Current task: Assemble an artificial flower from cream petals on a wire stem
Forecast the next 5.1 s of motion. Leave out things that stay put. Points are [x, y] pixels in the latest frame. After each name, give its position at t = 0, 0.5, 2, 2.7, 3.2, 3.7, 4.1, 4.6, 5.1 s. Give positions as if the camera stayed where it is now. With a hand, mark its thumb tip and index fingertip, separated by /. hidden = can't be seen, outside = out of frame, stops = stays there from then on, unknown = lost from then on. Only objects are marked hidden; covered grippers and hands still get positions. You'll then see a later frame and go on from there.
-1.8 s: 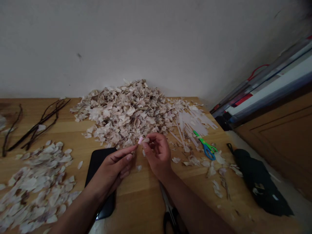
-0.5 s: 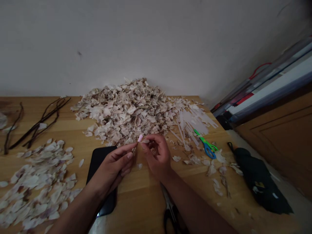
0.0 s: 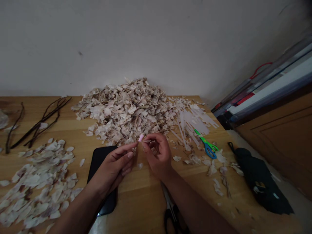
brown wire stem with pink tip: [138, 144] [138, 143] [134, 150] [143, 161] stops
left hand: [135, 153]/[137, 144] [135, 153]/[138, 144] [131, 156]/[136, 157] [139, 166]/[143, 170] stops
right hand: [145, 144]/[146, 138] [146, 144]/[147, 138] [159, 136]/[156, 137] [150, 142]/[142, 142] [147, 144]/[145, 144] [145, 146]/[146, 147] [150, 143]/[144, 146] [146, 143]/[143, 145] [148, 144]/[141, 146]

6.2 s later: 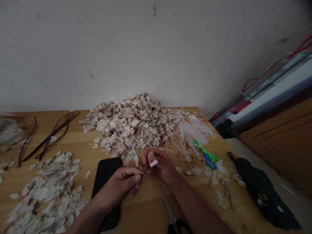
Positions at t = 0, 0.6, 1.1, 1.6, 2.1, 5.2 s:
brown wire stem with pink tip: [146, 172] [146, 171] [146, 171] [144, 169] [132, 180] hidden
cream petal: [150, 158] [150, 158] [150, 158] [150, 160] [126, 159] hidden
left hand: [143, 175]/[146, 179] [143, 175]/[146, 179] [142, 176]/[145, 180] [141, 175]/[143, 178] [134, 180]/[132, 181] unknown
right hand: [150, 157]/[151, 165] [152, 155]/[148, 165] [153, 155]/[151, 165] [157, 147]/[147, 154] [154, 150]/[145, 157] unknown

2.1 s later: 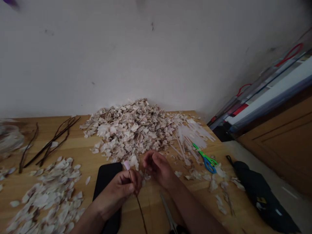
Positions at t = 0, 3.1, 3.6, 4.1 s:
brown wire stem with pink tip: [133, 185] hidden outside outside
cream petal: [127, 164] hidden outside outside

